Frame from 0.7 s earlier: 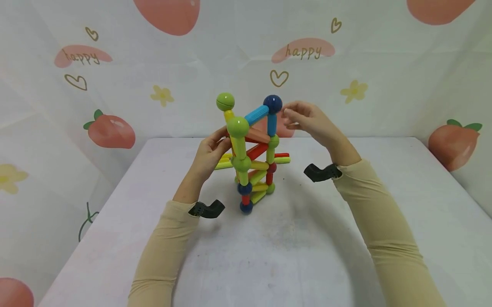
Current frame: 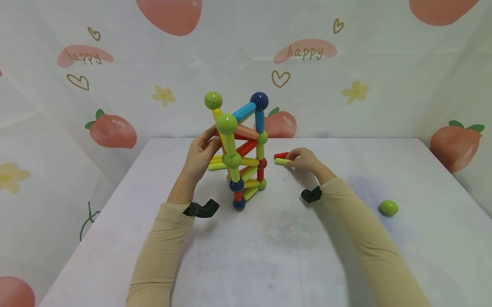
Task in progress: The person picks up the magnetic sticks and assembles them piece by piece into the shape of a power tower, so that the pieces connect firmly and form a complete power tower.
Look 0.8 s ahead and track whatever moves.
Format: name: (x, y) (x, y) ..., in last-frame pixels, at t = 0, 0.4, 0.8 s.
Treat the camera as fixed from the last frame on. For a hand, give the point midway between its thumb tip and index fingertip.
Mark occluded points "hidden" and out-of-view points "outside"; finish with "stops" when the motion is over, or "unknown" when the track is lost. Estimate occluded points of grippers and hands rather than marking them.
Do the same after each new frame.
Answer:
magnetic stick and ball tower: (243, 153) (242, 154) (253, 153)
short lime green magnetic stick: (283, 161) (290, 134) (281, 74)
left hand: (217, 130) (218, 130) (229, 130)
right hand: (286, 162) (291, 137) (283, 78)

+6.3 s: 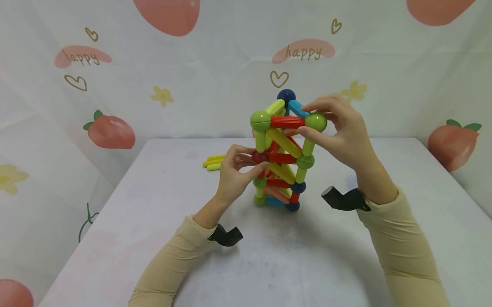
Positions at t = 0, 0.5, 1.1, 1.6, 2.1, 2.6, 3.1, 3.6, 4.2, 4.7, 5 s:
long lime green magnetic stick: (214, 167) (214, 167) (214, 167) (224, 169) (239, 113) (268, 80) (279, 82) stops
long yellow magnetic stick: (212, 163) (212, 163) (212, 163) (212, 163) (212, 163) (212, 163) (212, 163) (212, 163) (223, 159) (259, 87) (272, 58)
left hand: (256, 159) (255, 156) (215, 164) (213, 172) (234, 127) (261, 102) (263, 104) (218, 142) (214, 162) (248, 98) (270, 76)
right hand: (302, 121) (311, 122) stops

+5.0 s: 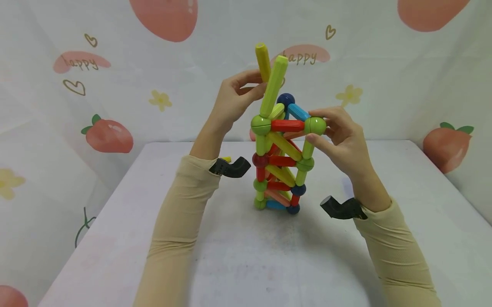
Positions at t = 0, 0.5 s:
long yellow magnetic stick: (264, 65) (286, 75)
left hand: (266, 80) (281, 87)

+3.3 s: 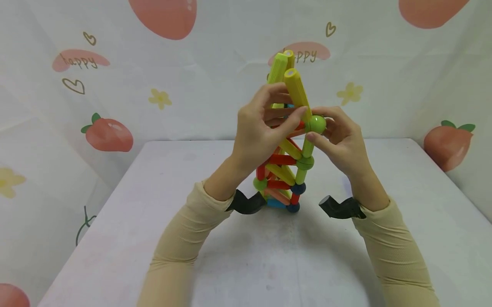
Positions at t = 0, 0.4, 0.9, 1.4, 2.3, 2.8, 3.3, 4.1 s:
long lime green magnetic stick: (277, 72) (277, 72) (277, 72) (273, 84) stops
long yellow magnetic stick: (298, 96) (305, 91) (304, 87) stops
green magnetic ball: hidden hidden hidden hidden (381, 208) (381, 208) (383, 208) (344, 126)
left hand: (297, 102) (303, 94) (297, 99) (260, 106) (260, 118) stops
right hand: (307, 123) (307, 123) (308, 114) (309, 113) (358, 145) (378, 188) (378, 205) (347, 122)

